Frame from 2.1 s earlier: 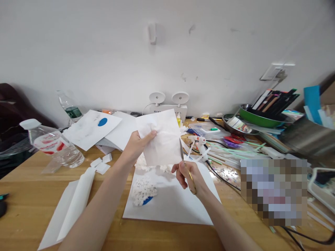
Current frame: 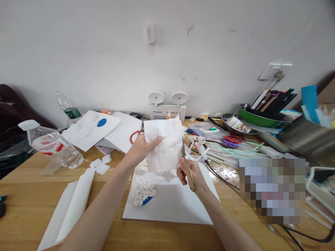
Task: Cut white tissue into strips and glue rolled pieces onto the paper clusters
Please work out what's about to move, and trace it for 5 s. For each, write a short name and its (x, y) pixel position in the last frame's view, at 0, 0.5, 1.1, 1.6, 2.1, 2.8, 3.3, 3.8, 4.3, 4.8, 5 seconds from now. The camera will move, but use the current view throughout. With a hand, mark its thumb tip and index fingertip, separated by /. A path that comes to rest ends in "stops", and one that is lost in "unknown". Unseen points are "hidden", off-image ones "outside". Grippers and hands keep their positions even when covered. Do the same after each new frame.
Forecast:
white tissue sheet: (164, 145) (164, 145) (164, 144) (163, 144) (166, 147) (167, 149) (166, 149) (166, 149) (166, 152) (166, 157) (166, 158)
left hand: (163, 137)/(164, 137) (164, 137)/(164, 136) (163, 136)/(163, 134) (162, 135)/(162, 136) (165, 139)/(166, 140) (166, 141)/(167, 140) (164, 137)/(163, 143) (165, 139)/(163, 146) (166, 141)/(166, 144) (166, 144)/(165, 150) (168, 145)/(165, 153)
right hand: (180, 157)/(183, 177) (179, 157)/(182, 174) (179, 155)/(184, 175) (178, 156)/(179, 173) (181, 156)/(183, 174) (182, 155)/(185, 172) (179, 156)/(182, 171) (180, 155)/(183, 172) (184, 156)/(178, 171) stops

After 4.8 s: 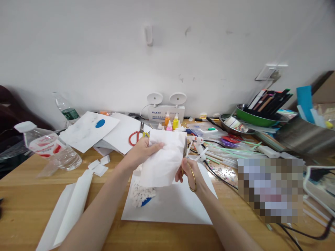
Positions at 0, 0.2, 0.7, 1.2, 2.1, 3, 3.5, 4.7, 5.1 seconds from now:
white tissue sheet: (164, 158) (165, 158) (166, 159) (167, 159) (166, 158) (167, 159) (166, 160) (162, 155) (148, 132)
left hand: (165, 144)/(164, 150) (166, 146)/(164, 153) (167, 146)/(164, 155) (167, 146)/(164, 153) (166, 145)/(162, 154) (166, 146)/(162, 156) (168, 149)/(164, 157) (164, 144)/(162, 150) (139, 125)/(142, 122)
right hand: (183, 157)/(178, 173) (183, 157)/(178, 172) (182, 154)/(181, 172) (182, 154)/(182, 171) (179, 154)/(182, 172) (181, 154)/(182, 173) (184, 153)/(184, 173) (188, 150)/(178, 164) (176, 160)/(169, 171)

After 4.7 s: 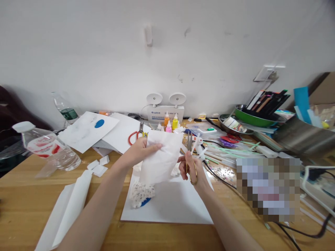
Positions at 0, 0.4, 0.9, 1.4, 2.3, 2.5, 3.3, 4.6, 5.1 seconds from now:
white tissue sheet: (161, 155) (148, 132) (147, 133) (149, 136) (149, 136) (148, 136) (147, 135) (152, 139) (154, 142)
gold-handled scissors: (191, 160) (182, 166) (179, 172) (179, 172) (178, 171) (178, 171) (177, 169) (179, 171) (181, 173)
left hand: (163, 145)/(162, 150) (138, 125)/(141, 122) (137, 125)/(140, 123) (141, 127)/(144, 125) (141, 127)/(144, 125) (141, 126)/(143, 125) (140, 126)/(143, 124) (147, 128)/(149, 127) (150, 130)/(152, 128)
right hand: (188, 150)/(177, 164) (176, 161)/(168, 171) (173, 168)/(167, 178) (172, 167)/(167, 178) (171, 166)/(168, 177) (170, 166)/(169, 178) (169, 166)/(169, 178) (172, 165)/(170, 179) (174, 168)/(169, 181)

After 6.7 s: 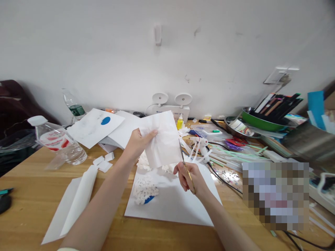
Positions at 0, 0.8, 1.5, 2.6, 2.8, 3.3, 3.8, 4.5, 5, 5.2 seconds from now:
white tissue sheet: (161, 139) (162, 140) (161, 140) (164, 144) stops
left hand: (159, 132)/(158, 127) (160, 131)/(159, 127) (159, 132)/(158, 128) (163, 136)/(163, 137) (164, 135)/(163, 135) (170, 140)/(168, 135) (170, 143)/(167, 135) (170, 140)/(165, 136) (168, 138)/(165, 138) (168, 137)/(165, 138)
right hand: (177, 162)/(177, 176) (178, 162)/(177, 177) (177, 162)/(175, 174) (182, 160)/(185, 183) (182, 161)/(183, 183) (182, 159)/(184, 179) stops

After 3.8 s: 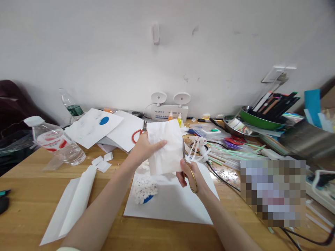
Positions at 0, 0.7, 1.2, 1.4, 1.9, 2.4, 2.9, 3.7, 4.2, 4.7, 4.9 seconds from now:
left hand: (168, 142)/(166, 134) (168, 139)/(164, 136) (167, 137)/(163, 137) (166, 137)/(164, 137) (167, 138)/(164, 137) (164, 133)/(164, 134) (163, 132)/(162, 134) (165, 136)/(164, 137) (169, 139)/(168, 140) stops

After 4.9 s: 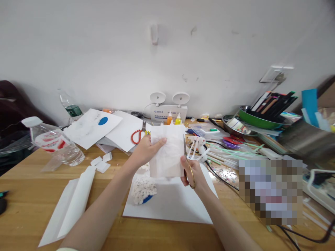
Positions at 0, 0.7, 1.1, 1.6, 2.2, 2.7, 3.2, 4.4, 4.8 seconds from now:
white tissue sheet: (167, 151) (167, 151) (169, 154) (167, 158) (170, 158) (170, 158) (169, 158) (169, 159) (156, 140)
left hand: (168, 138)/(167, 140) (167, 138)/(166, 140) (171, 143)/(168, 142) (173, 150)/(170, 143) (175, 152)/(172, 145) (173, 148)/(171, 146) (170, 149)/(166, 147) (173, 150)/(171, 148) (157, 132)/(157, 130)
right hand: (181, 155)/(184, 176) (182, 156)/(184, 177) (184, 155)/(183, 172) (185, 155)/(185, 176) (185, 154)/(184, 173) (184, 154)/(183, 172) (183, 154)/(183, 172) (183, 154)/(183, 172) (186, 153)/(175, 165)

